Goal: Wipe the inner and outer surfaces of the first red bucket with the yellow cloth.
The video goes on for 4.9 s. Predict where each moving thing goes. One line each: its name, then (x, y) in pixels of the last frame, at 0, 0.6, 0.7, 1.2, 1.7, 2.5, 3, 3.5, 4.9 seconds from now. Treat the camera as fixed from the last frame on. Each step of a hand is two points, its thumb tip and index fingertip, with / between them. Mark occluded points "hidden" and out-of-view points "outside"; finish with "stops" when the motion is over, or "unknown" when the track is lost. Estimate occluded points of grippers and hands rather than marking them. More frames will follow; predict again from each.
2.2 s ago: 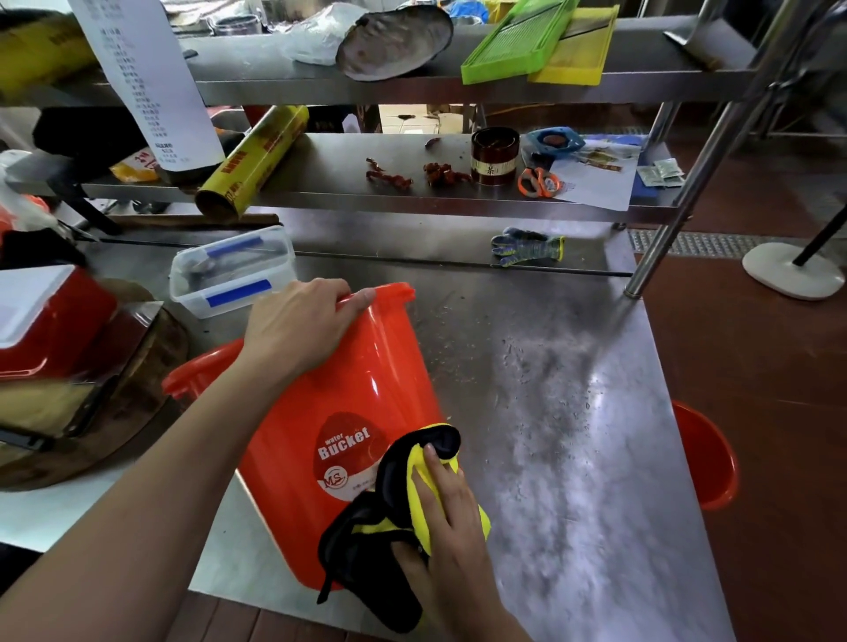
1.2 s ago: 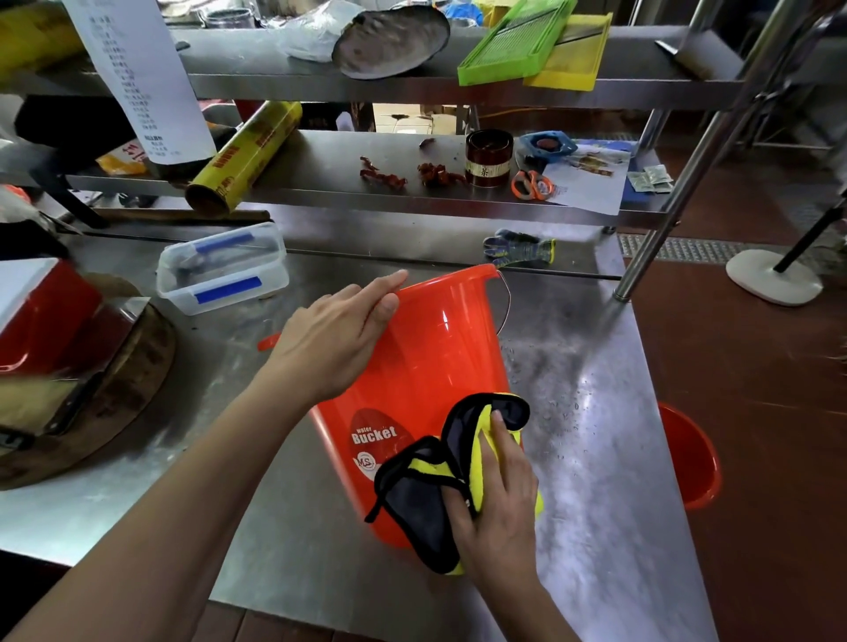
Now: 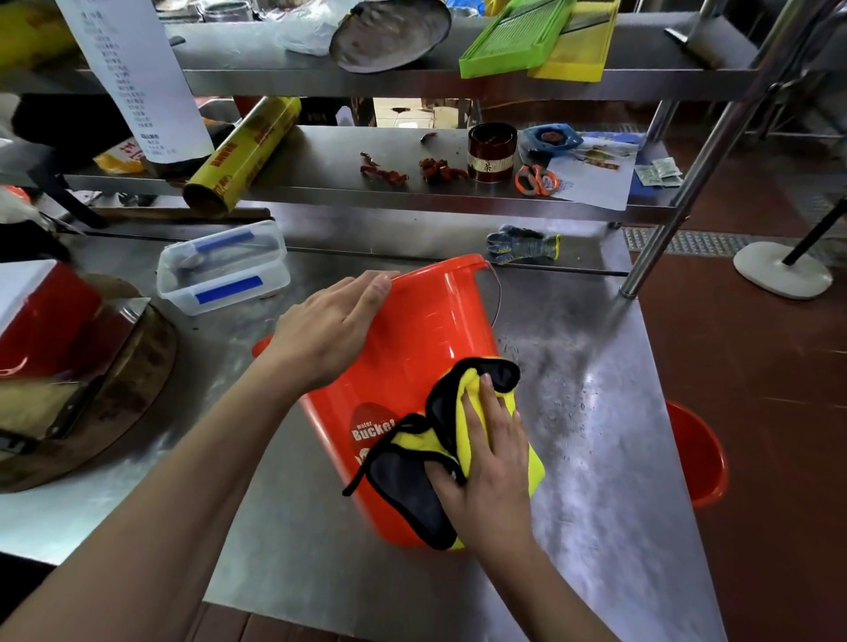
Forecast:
red bucket with wire handle: (397, 390) (405, 394) (406, 395) (407, 414) (392, 395) (405, 422) (378, 409) (371, 411) (361, 434)
yellow and black cloth: (443, 453) (454, 474) (448, 444) (438, 377) (461, 481) (438, 376) (420, 429) (414, 477) (395, 417)
left hand: (379, 273)/(398, 265) (384, 290)/(399, 279) (387, 290)/(403, 282) (379, 299)/(394, 289) (346, 297)/(364, 291) (363, 302)/(386, 302) (350, 298)/(362, 324) (393, 288)/(367, 297) (369, 301)/(379, 288)
right hand: (435, 460)/(468, 388) (448, 469)/(483, 400) (440, 441)/(480, 373) (429, 376)/(473, 311) (463, 478)/(496, 407) (431, 372)/(484, 296) (413, 435)/(454, 357) (392, 497)/(420, 412) (382, 425)/(420, 341)

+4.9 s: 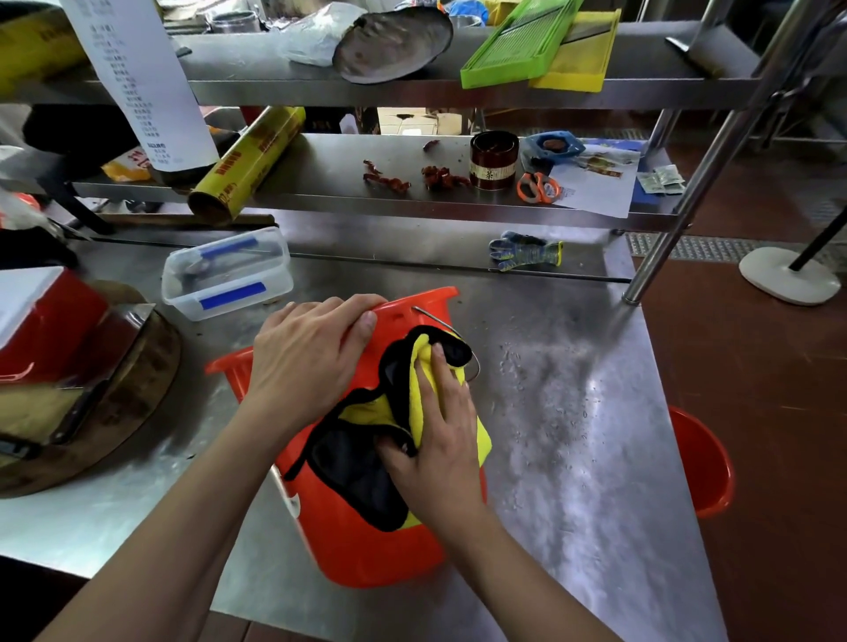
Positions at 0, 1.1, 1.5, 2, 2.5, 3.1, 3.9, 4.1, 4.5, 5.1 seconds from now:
red bucket with wire handle: (360, 443) (362, 447) (347, 441) (367, 446) (367, 450) (347, 429) (356, 449) (350, 451) (325, 440) (319, 443)
yellow and black cloth: (394, 426) (407, 439) (416, 453) (459, 485) (400, 446) (400, 481) (400, 449) (391, 447) (396, 497) (381, 523)
left hand: (369, 311)/(379, 298) (370, 325)/(380, 307) (336, 324)/(350, 307) (373, 327)/(381, 310) (383, 327)/(391, 312) (354, 312)/(365, 294) (375, 322)/(383, 305) (345, 320)/(356, 303) (292, 330)/(316, 322) (327, 308)/(329, 308)
right hand: (381, 434)/(419, 351) (405, 434)/(442, 362) (427, 443)/(452, 374) (468, 463)/(478, 415) (374, 452)/(422, 369) (390, 502)/(417, 417) (387, 449)/(429, 373) (380, 451)/(411, 373) (387, 503)/(421, 417) (368, 545)/(391, 451)

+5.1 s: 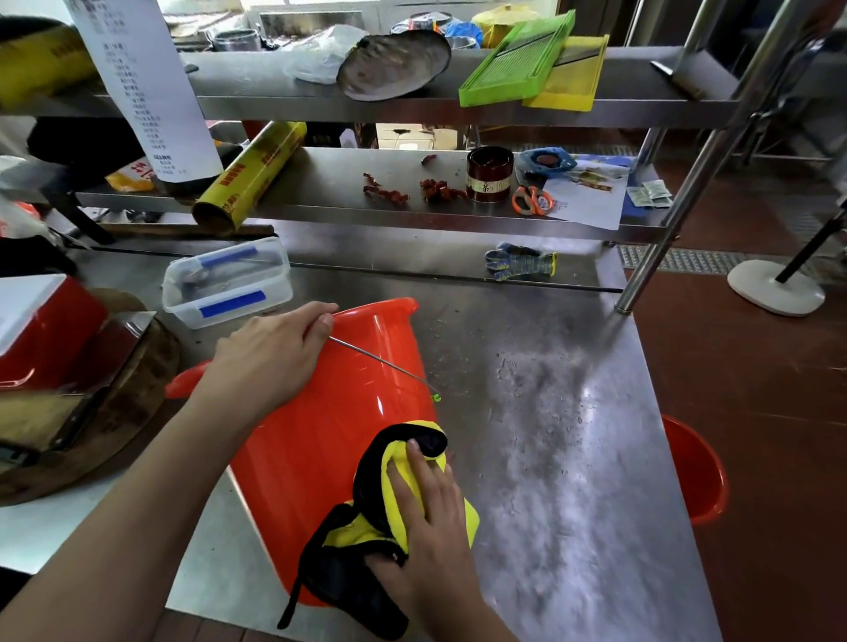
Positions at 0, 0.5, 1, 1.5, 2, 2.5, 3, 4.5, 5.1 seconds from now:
red bucket with wire handle: (324, 443) (320, 456) (328, 472) (327, 472) (335, 474) (329, 482) (338, 483) (345, 442) (340, 447)
yellow and black cloth: (384, 523) (391, 529) (393, 432) (396, 454) (443, 531) (466, 534) (511, 526) (574, 600) (618, 626)
left hand: (333, 313)/(334, 313) (349, 317)/(335, 336) (397, 367)/(373, 347) (361, 332)/(353, 342) (378, 349)/(365, 359) (387, 396)/(354, 381) (445, 502)/(406, 465) (432, 613)/(410, 542) outside/(604, 617)
right hand: (370, 546)/(394, 452) (400, 529)/(438, 447) (394, 411)/(431, 359) (406, 445)/(436, 387) (451, 504)/(451, 493) (478, 505)/(479, 479) (529, 498)/(531, 481) (611, 574)/(614, 550) (664, 592)/(686, 603)

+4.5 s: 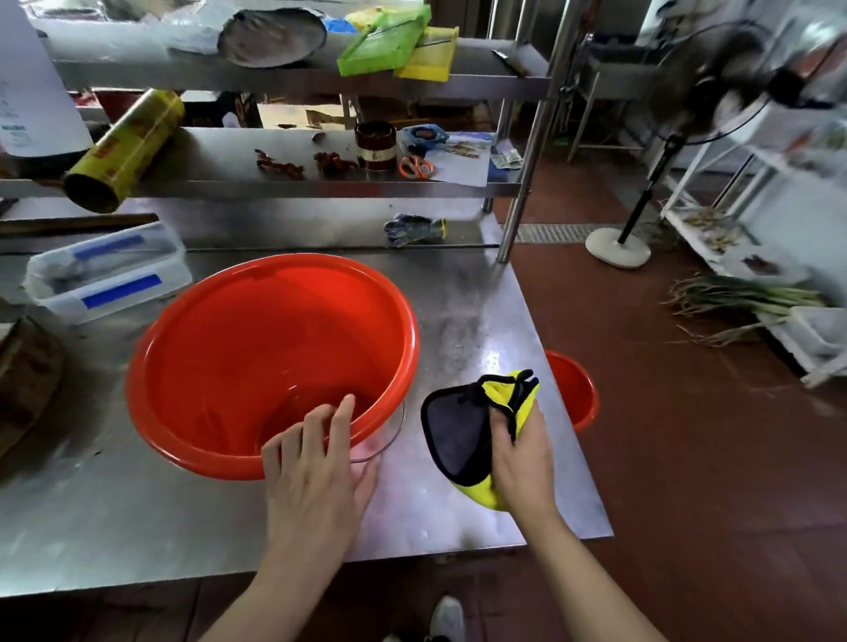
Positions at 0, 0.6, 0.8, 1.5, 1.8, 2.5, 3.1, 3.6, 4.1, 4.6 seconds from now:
yellow and black cloth: (476, 434) (497, 419) (484, 409) (512, 380) (533, 361) (535, 351) (514, 327) (499, 289) (485, 276) (485, 275)
left hand: (369, 457)/(345, 409) (495, 436)/(494, 429) (512, 418)/(510, 404) (507, 369)/(511, 362) (504, 346)/(509, 346) (547, 318)/(535, 326) (513, 303)/(495, 305) (486, 275)/(488, 263) (480, 279)/(472, 263) (486, 269)/(484, 263)
right hand: (499, 409)/(500, 395) (522, 384)/(538, 392) (541, 393)/(515, 374) (550, 349)/(537, 358) (571, 323)/(569, 315) (555, 311)/(558, 308) (539, 294)/(537, 292) (524, 270)/(518, 267) (509, 265)/(510, 257) (514, 265)/(510, 256)

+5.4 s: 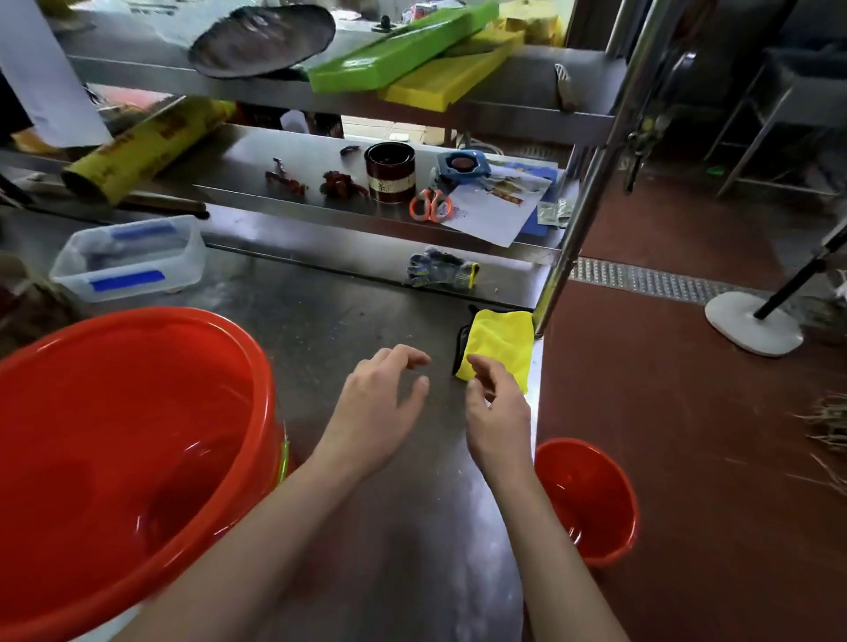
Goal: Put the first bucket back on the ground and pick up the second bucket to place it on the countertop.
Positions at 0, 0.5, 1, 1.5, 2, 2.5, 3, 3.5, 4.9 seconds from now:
red bucket with wire handle: (130, 470) (130, 470) (130, 470) (130, 470) (210, 444) (231, 447) (338, 488) (486, 608) outside
left hand: (422, 381)/(426, 366) (278, 388)/(283, 361) (18, 429)/(25, 396) outside outside outside (109, 529)/(107, 479) outside/(316, 595) outside
right hand: (475, 383)/(467, 357) (349, 387)/(338, 355) (221, 396)/(212, 362) (223, 419)/(244, 367) (231, 442)/(246, 389) (273, 480)/(283, 420) (440, 641)/(469, 567) outside outside

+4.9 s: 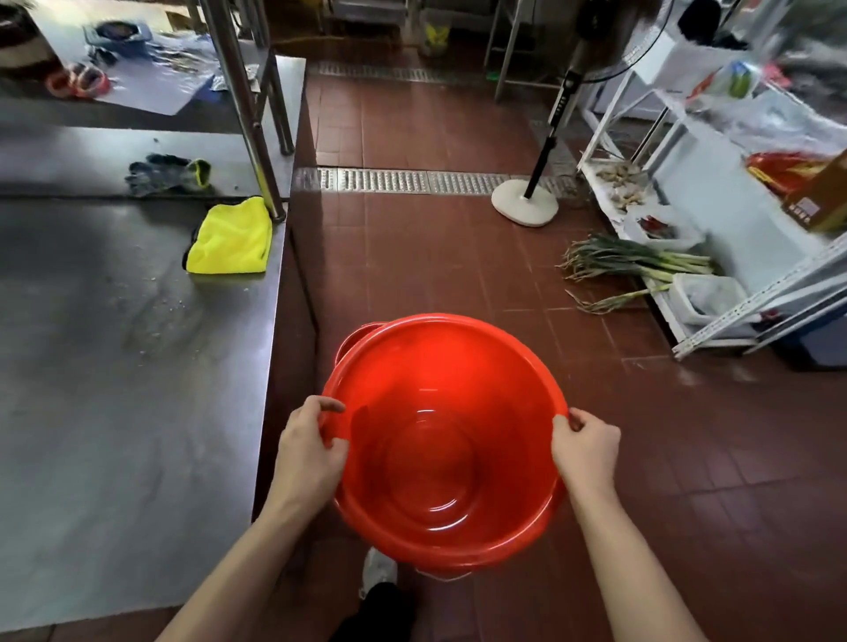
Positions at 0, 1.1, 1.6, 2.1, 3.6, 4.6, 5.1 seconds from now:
red bucket with wire handle: (443, 441) (416, 487) (395, 501) (384, 503) (385, 516) stops
red plastic bucket: (357, 340) (357, 340) (357, 340) (357, 340) (357, 340) (357, 340) (388, 344)
left hand: (339, 438)/(346, 405) (375, 513)/(373, 510) (354, 523)/(361, 518) (361, 520)/(361, 517) (384, 389)/(384, 380) (360, 371)/(342, 360) (361, 374)/(340, 369)
right hand: (556, 413)/(563, 410) (455, 412)/(455, 412) (434, 440)/(431, 443) (421, 449)/(421, 451) (435, 369)/(434, 353) (418, 348)/(420, 331) (419, 349)/(424, 334)

